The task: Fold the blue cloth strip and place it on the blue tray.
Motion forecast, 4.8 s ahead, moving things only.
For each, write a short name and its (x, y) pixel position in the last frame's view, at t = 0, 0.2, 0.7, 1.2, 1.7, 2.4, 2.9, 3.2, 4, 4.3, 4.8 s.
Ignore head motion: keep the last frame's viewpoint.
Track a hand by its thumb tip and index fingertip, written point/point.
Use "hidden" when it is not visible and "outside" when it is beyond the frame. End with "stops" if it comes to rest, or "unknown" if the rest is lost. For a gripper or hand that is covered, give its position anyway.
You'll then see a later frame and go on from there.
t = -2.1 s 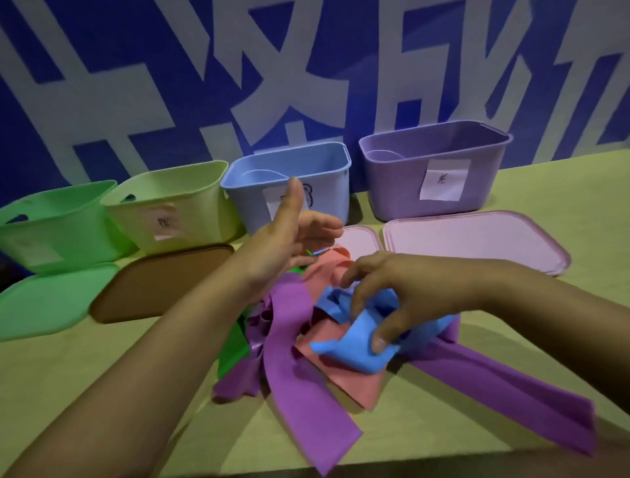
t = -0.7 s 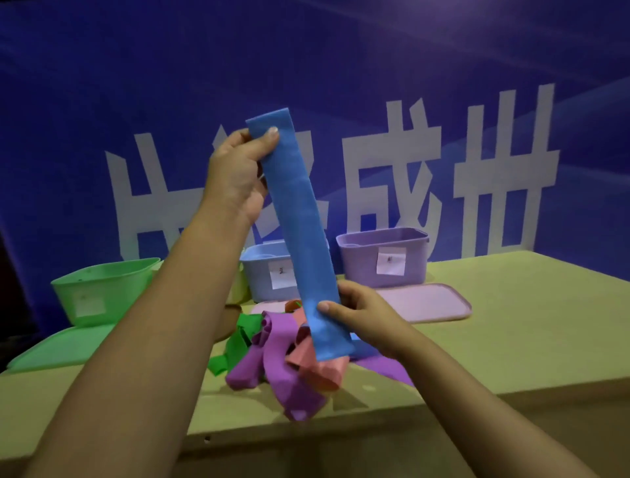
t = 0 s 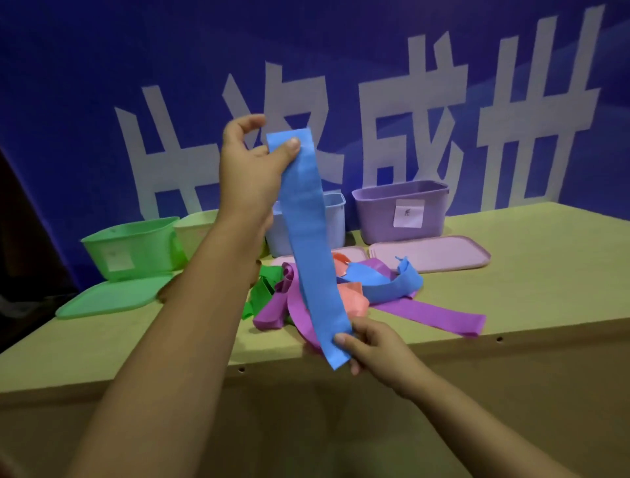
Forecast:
blue cloth strip: (310, 248) (310, 261) (296, 282) (311, 291) (325, 284) (316, 289) (345, 301) (337, 335) (335, 307) (333, 301) (326, 308)
blue cloth strip: (396, 286) (396, 286) (396, 286) (390, 259) (381, 228) (371, 272) (375, 284) (353, 309) (350, 300) (348, 298) (334, 302)
left hand: (293, 141)/(267, 118) (294, 152)/(294, 131) (278, 188)/(284, 175) (299, 202)/(306, 192) (342, 198)/(335, 179) (344, 207)/(351, 206) (327, 226)/(328, 193) (331, 228)/(341, 216) (329, 233)/(339, 222) (329, 235)/(336, 222) (334, 234)/(341, 222)
right hand: (333, 336)/(338, 346) (332, 346)/(339, 361) (393, 262)/(407, 250) (408, 239)/(403, 228) (385, 166)/(380, 171) (345, 183)/(344, 182) (357, 188)/(362, 186) (350, 219)/(352, 220) (347, 228)/(347, 228) (344, 230)/(345, 232) (344, 232)/(364, 223)

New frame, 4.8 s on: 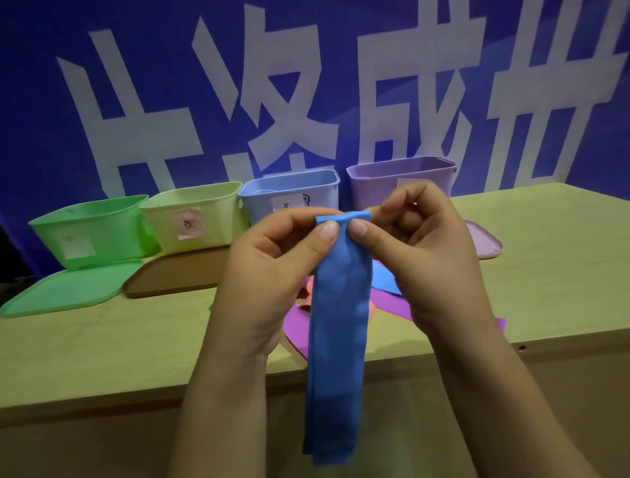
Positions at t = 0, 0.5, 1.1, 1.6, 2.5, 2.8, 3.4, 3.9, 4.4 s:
blue cloth strip: (325, 335) (314, 297) (291, 268) (301, 248) (283, 266) (276, 277) (279, 303) (293, 315) (298, 309)
blue cloth strip: (340, 335) (330, 297) (307, 263) (312, 248) (285, 266) (281, 277) (301, 298) (312, 310) (317, 309)
blue cloth strip: (385, 279) (385, 279) (385, 279) (385, 279) (385, 279) (385, 279) (385, 279) (385, 275) (366, 162)
left hand: (338, 232)/(348, 214) (328, 164)/(327, 151) (263, 116)/(264, 107) (274, 97)/(278, 87) (237, 98)/(235, 88) (237, 115)/(239, 99) (259, 179)/(278, 157) (282, 211)/(304, 198) (280, 219)/(300, 198)
right hand: (349, 225)/(378, 214) (322, 302)/(327, 301) (318, 347)/(325, 312) (333, 333)/(324, 330) (314, 347)/(294, 334) (312, 366)/(300, 375) (399, 276)/(401, 256) (388, 271)/(380, 250) (388, 182)/(371, 158)

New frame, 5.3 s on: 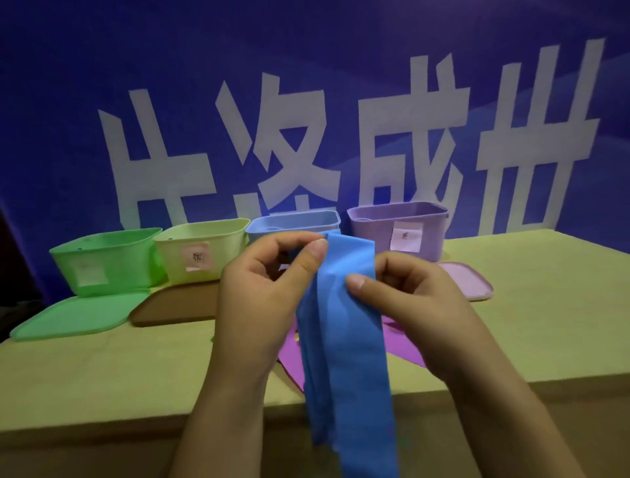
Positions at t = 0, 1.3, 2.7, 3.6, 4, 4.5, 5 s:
blue cloth strip: (315, 350) (318, 365) (334, 379) (333, 385) (310, 337) (290, 300) (272, 279)
blue cloth strip: (323, 350) (322, 365) (336, 378) (334, 385) (311, 337) (290, 300) (272, 279)
blue cloth strip: (358, 355) (320, 362) (314, 360) (330, 378) (316, 339) (293, 304) (273, 280)
left hand: (323, 247)/(327, 240) (317, 288)/(333, 276) (330, 306)/(334, 281) (352, 290)/(364, 276) (313, 218)/(318, 211) (222, 175)/(229, 169) (209, 144)/(215, 138)
right hand: (344, 284)/(355, 289) (362, 286)/(353, 277) (342, 298)/(341, 290) (342, 297)/(339, 286) (304, 377)/(305, 363) (328, 364)/(326, 351) (321, 351)/(329, 329)

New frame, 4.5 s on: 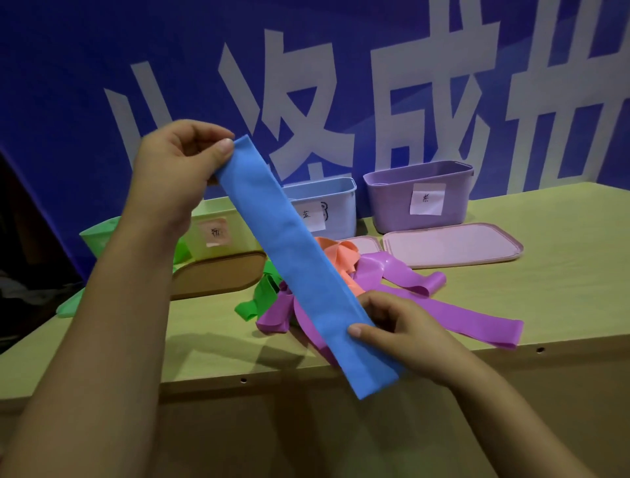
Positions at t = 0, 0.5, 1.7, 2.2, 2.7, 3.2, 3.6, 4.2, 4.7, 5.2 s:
blue cloth strip: (305, 266) (286, 247) (293, 203) (284, 223) (304, 235) (370, 283) (364, 287) (358, 303) (359, 299) (363, 304)
blue cloth strip: (305, 266) (286, 247) (293, 203) (284, 223) (304, 235) (370, 283) (364, 287) (358, 303) (359, 299) (363, 304)
blue cloth strip: (305, 266) (286, 247) (293, 203) (284, 223) (304, 235) (370, 283) (364, 287) (358, 303) (359, 299) (363, 304)
left hand: (226, 140)/(232, 132) (209, 107)/(215, 99) (191, 85)/(190, 71) (194, 128)/(195, 118) (259, 136)/(281, 118) (342, 243)/(365, 239) (362, 246)/(367, 253) (333, 250)/(339, 277) (344, 261)/(349, 270) (351, 270)/(350, 287)
right hand: (347, 328)/(344, 316) (339, 316)/(347, 294) (376, 272)/(389, 262) (380, 257)/(380, 267) (373, 262)/(379, 252) (387, 230)/(391, 219) (363, 255)/(376, 233) (365, 261)/(376, 254) (354, 267)/(367, 263) (363, 269)/(369, 265)

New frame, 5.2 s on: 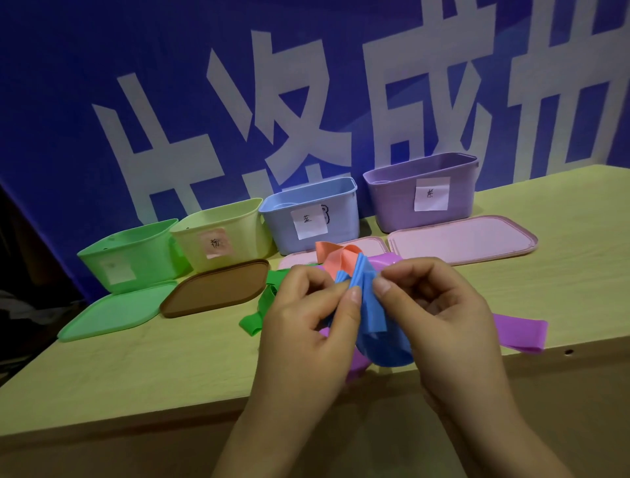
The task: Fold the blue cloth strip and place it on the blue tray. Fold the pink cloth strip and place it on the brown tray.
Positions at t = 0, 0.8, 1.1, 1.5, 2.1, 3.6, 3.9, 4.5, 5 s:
blue cloth strip: (376, 320) (377, 300) (372, 287) (379, 301) (311, 226) (322, 230) (313, 253) (310, 261) hidden
blue cloth strip: (376, 320) (377, 300) (372, 287) (379, 301) (311, 226) (322, 230) (313, 253) (310, 261) hidden
blue cloth strip: (376, 320) (367, 303) (363, 293) (368, 311) (302, 223) (312, 221) (305, 242) (304, 252) (320, 256)
pink cloth strip: (338, 257) (338, 257) (338, 257) (338, 257) (338, 257) (338, 257) (338, 257) (338, 257) (344, 234)
left hand: (360, 284)/(360, 301) (363, 298)/(359, 297) (377, 301)/(369, 298) (394, 328)/(385, 309) (201, 230)/(199, 218) (261, 237)/(254, 240) (262, 258)/(252, 257) (261, 256)/(258, 261) (339, 252)/(343, 242)
right hand: (373, 281)/(380, 277) (377, 273)/(395, 279) (384, 275)/(394, 280) (373, 287)/(390, 263) (421, 208)/(411, 203) (386, 213)/(381, 209) (378, 229)/(376, 227) (355, 228)/(362, 229) (355, 211)/(358, 223)

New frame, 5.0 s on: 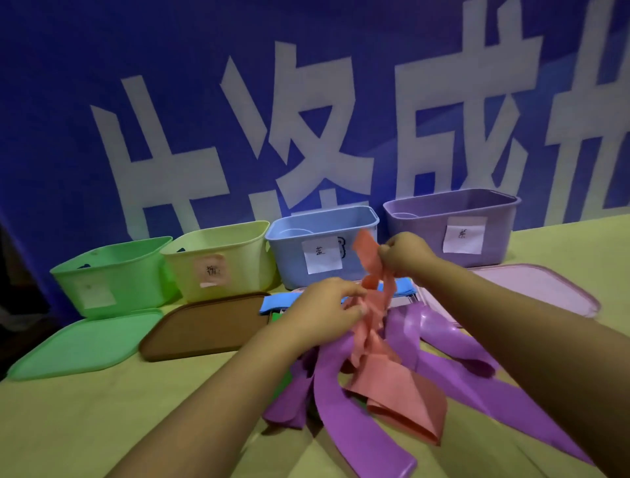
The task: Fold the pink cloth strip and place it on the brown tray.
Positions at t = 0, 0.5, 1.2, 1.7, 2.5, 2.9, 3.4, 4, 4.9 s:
pink cloth strip: (374, 281) (433, 220) (446, 395) (269, 422) outside outside outside hidden outside
pink cloth strip: (396, 392) (396, 392) (396, 392) (396, 392) (396, 392) (394, 383) (417, 325) outside outside
left hand: (366, 303)/(369, 289) (378, 220)/(380, 252) (389, 167)/(404, 168) (168, 170)/(181, 176) (242, 291)/(204, 234) (262, 307)/(276, 291) (295, 301)/(318, 316) (407, 288)/(419, 307) (364, 380)/(372, 328)
right hand: (381, 250)/(384, 264) (432, 145)/(430, 155) (373, 341)/(374, 329) outside outside (391, 378)/(388, 348) (408, 278)/(420, 283) (448, 376)/(456, 362) (460, 419)/(463, 412)

